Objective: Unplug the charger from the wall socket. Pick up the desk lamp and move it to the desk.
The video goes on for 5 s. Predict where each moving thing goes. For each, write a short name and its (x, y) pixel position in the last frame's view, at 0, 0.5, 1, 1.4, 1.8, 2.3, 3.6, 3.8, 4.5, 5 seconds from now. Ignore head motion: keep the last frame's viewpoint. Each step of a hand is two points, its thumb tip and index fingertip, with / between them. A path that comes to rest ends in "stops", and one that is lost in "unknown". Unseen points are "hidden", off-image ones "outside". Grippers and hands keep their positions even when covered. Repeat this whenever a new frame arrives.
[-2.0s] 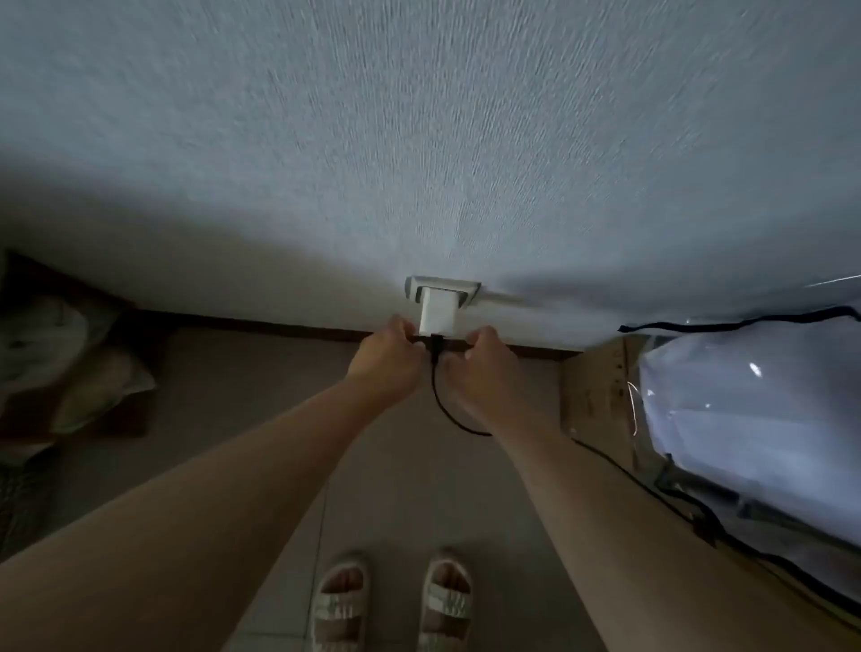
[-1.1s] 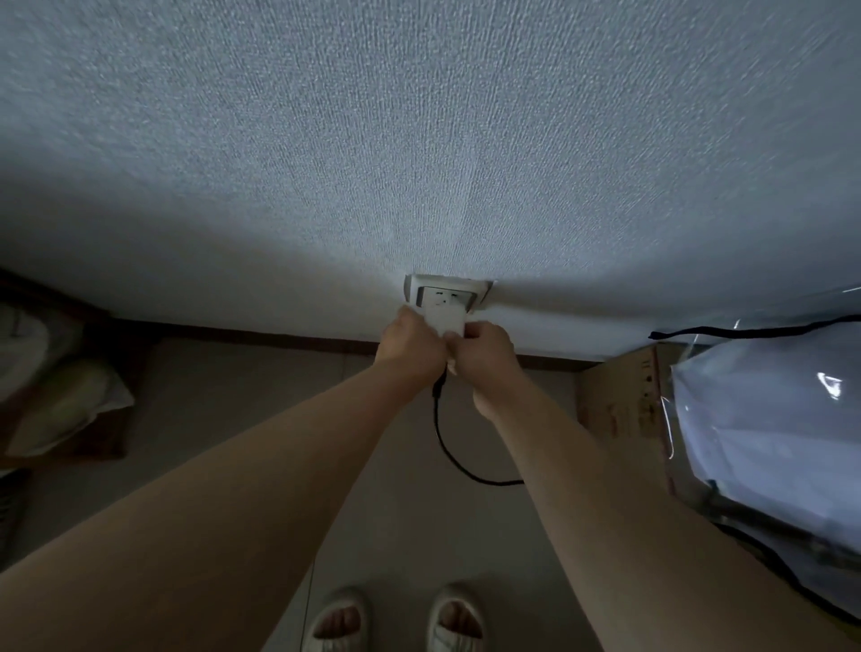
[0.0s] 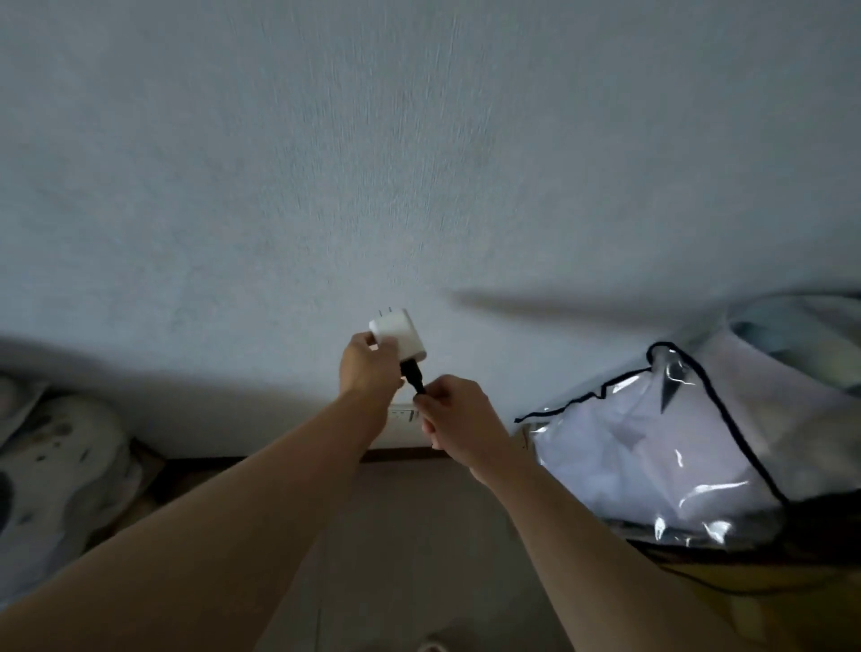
white USB charger: (398, 335) (548, 233) (833, 111) outside hidden hidden hidden hidden hidden outside
black lamp cable: (417, 382) (602, 324) outside hidden hidden hidden hidden hidden hidden hidden
left hand: (386, 340)/(381, 332) (548, 243)/(548, 248) outside unknown
right hand: (418, 397)/(414, 407) (589, 343)/(586, 358) outside outside unknown

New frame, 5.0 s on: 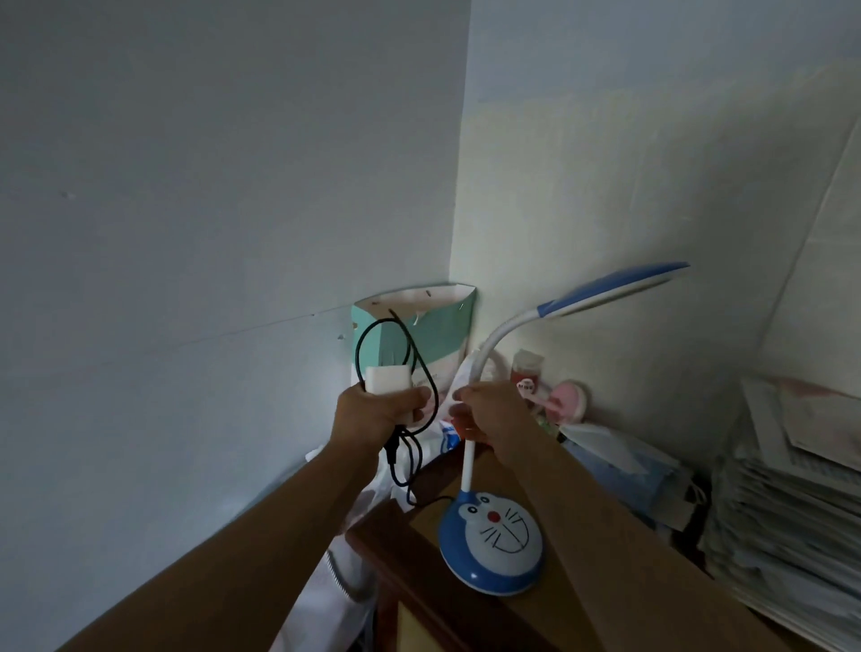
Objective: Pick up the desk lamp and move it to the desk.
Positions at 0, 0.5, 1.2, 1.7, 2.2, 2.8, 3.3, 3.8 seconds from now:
white USB charger: (389, 383) (397, 412) (397, 428) (394, 432) (417, 485) outside hidden hidden
black lamp cable: (424, 372) (425, 399) (424, 409) (424, 408) (459, 476) outside hidden hidden
blue and white Doraemon desk lamp: (491, 540) (488, 544) (484, 555) (493, 582) outside hidden hidden hidden
left hand: (427, 393)/(403, 388) (431, 418)/(409, 416) (431, 432)/(408, 432) (432, 437)/(409, 432) (458, 502)/(434, 493) unknown
right hand: (456, 391)/(446, 398) (473, 466)/(474, 462) (460, 464)/(462, 468) (484, 477)/(485, 456) (552, 567)/(557, 572) unknown

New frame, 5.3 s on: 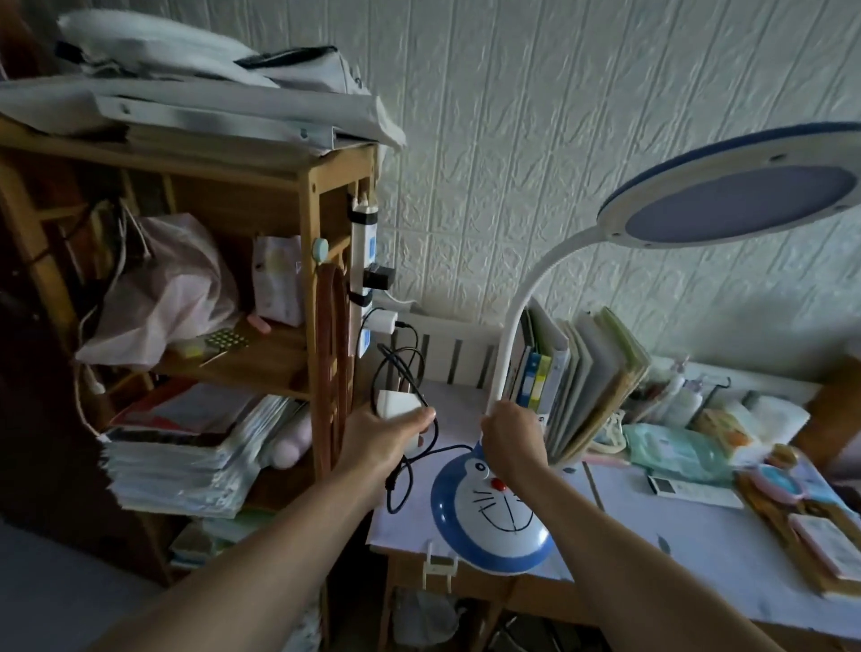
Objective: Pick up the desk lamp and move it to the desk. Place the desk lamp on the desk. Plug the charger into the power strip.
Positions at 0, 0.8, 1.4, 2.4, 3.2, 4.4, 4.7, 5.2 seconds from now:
white USB charger: (398, 410) (423, 358) (425, 371) (422, 380) (408, 355) (391, 304) (407, 286) (419, 259)
black lamp cable: (413, 384) (432, 328) (432, 342) (428, 353) (447, 332) (437, 344) (420, 343) (461, 300)
blue and white Doraemon desk lamp: (492, 511) (466, 431) (454, 427) (455, 437) (455, 427) stops
left hand: (433, 401)/(402, 412) (445, 356)/(432, 363) (443, 370)/(432, 370) (439, 382)/(428, 378) (427, 353)/(411, 352) (404, 293)/(400, 289) (416, 268)/(404, 265) (415, 248)/(404, 247)
right hand: (490, 414)/(490, 419) (467, 376)/(468, 375) (453, 373)/(450, 376) (449, 397)/(449, 395) (450, 324)/(441, 328) (455, 310)/(438, 307) (423, 279)/(417, 277) (424, 264)/(425, 270)

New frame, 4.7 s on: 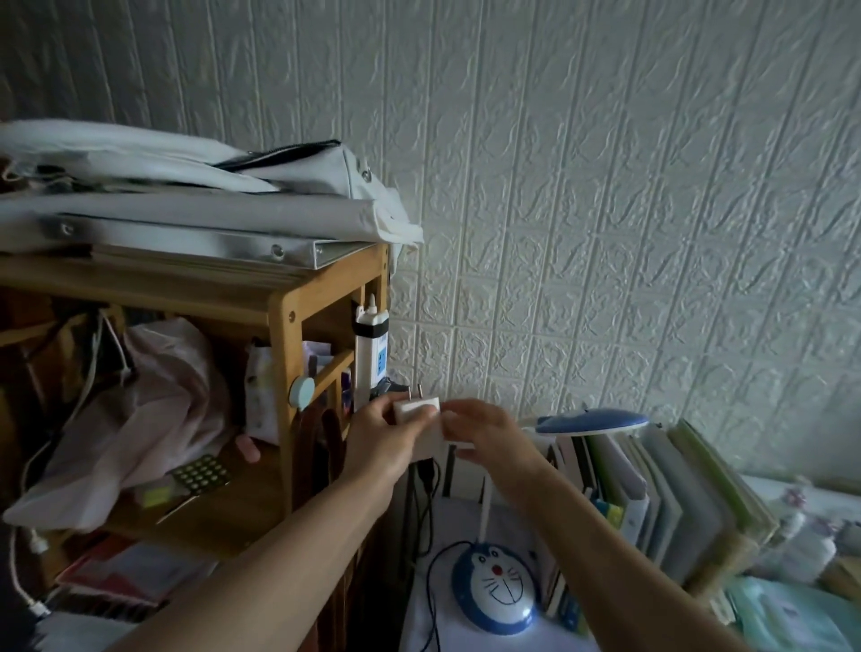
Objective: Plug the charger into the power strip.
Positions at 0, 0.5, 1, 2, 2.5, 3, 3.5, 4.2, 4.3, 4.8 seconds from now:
white USB charger: (421, 425) (439, 381) (410, 368) (410, 367) (419, 361) hidden hidden (400, 366) stops
black lamp cable: (433, 565) (497, 472) (526, 459) (516, 454) (506, 445) (484, 440) (463, 460) stops
left hand: (433, 403)/(418, 395) (434, 369)/(419, 366) (403, 383)/(385, 359) (413, 381)/(399, 342) (423, 393)/(422, 361) (410, 394)/(415, 362) (407, 384)/(415, 360) (458, 526)/(473, 481) (460, 557)/(471, 509) (456, 613)/(470, 584)
right hand: (443, 418)/(435, 409) (445, 389)/(446, 394) (418, 360)/(421, 354) (419, 367)/(420, 357) (414, 371)/(419, 369) (411, 372)/(417, 367) (417, 375)/(426, 351) (466, 523)/(498, 462) (472, 540)/(499, 484) (480, 635)/(493, 580)

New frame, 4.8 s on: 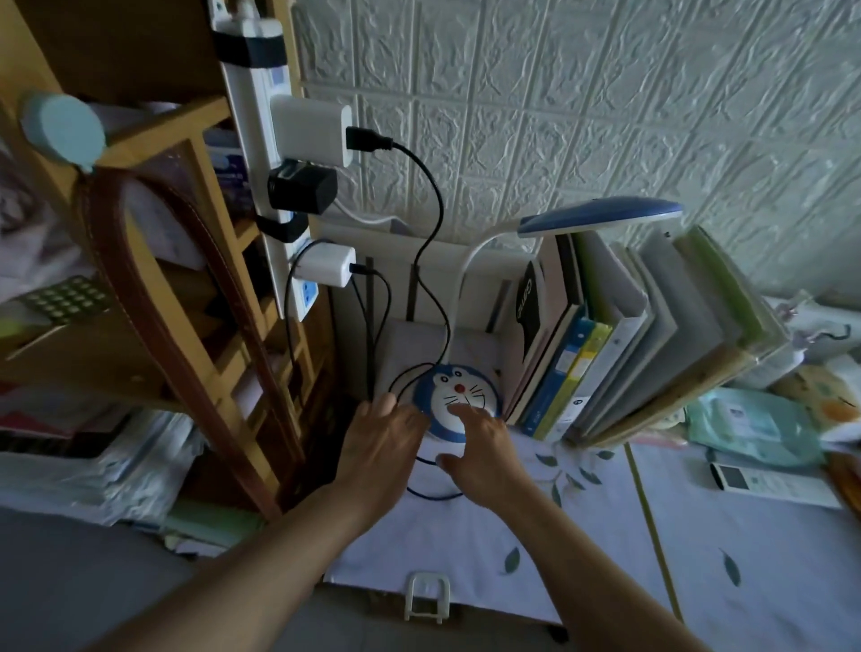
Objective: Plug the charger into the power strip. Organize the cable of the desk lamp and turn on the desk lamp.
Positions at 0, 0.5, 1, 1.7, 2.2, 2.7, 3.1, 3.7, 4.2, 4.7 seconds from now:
black lamp cable: (444, 320) (433, 353) (371, 358) (331, 378) (360, 387) (427, 357) (386, 314) (403, 289) (382, 286) (405, 313)
left hand: (409, 435)/(426, 407) (382, 454)/(396, 446) (332, 423)/(337, 419) (286, 438)/(293, 426) (316, 476)/(327, 478) (371, 469)/(385, 435) (409, 445)/(422, 401) (405, 387)/(415, 346) (386, 403)/(391, 375) (412, 389)/(421, 342)
right hand: (435, 452)/(452, 402) (438, 473)/(423, 477) (358, 464)/(357, 458) (341, 371)/(343, 375) (386, 420)/(369, 401) (430, 428)/(404, 381) (453, 416)/(436, 394) (428, 336)/(431, 261) (402, 334)/(402, 270) (428, 354)/(424, 302)

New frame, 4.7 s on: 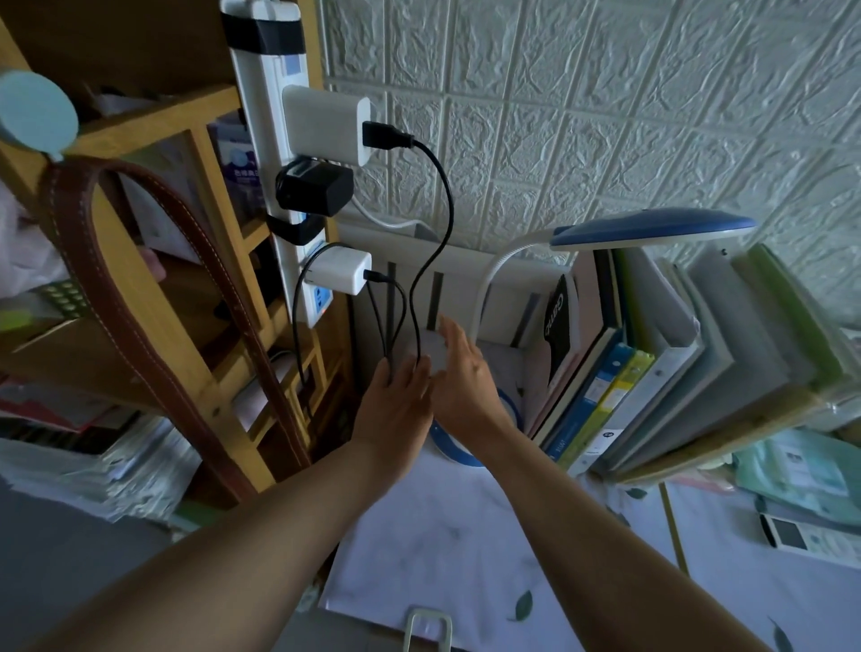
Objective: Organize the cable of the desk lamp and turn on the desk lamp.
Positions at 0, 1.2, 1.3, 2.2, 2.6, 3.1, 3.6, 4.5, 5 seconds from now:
blue and white Doraemon desk lamp: (468, 433) (474, 416) (473, 416) (463, 422) stops
left hand: (424, 407)/(438, 357) (459, 466)/(471, 403) (460, 465)/(470, 403) (447, 459)/(453, 406) (448, 458)/(452, 407) (437, 476)/(448, 406) (442, 473)/(448, 407) (438, 489)/(444, 411) (441, 487)/(446, 411)
right hand: (443, 372)/(442, 314) (466, 452)/(490, 387) (464, 453)/(490, 387) (468, 467)/(467, 402) (468, 460)/(465, 402) (475, 484)/(485, 411) (459, 474)/(468, 403) (457, 495)/(480, 417) (457, 487)/(477, 410)

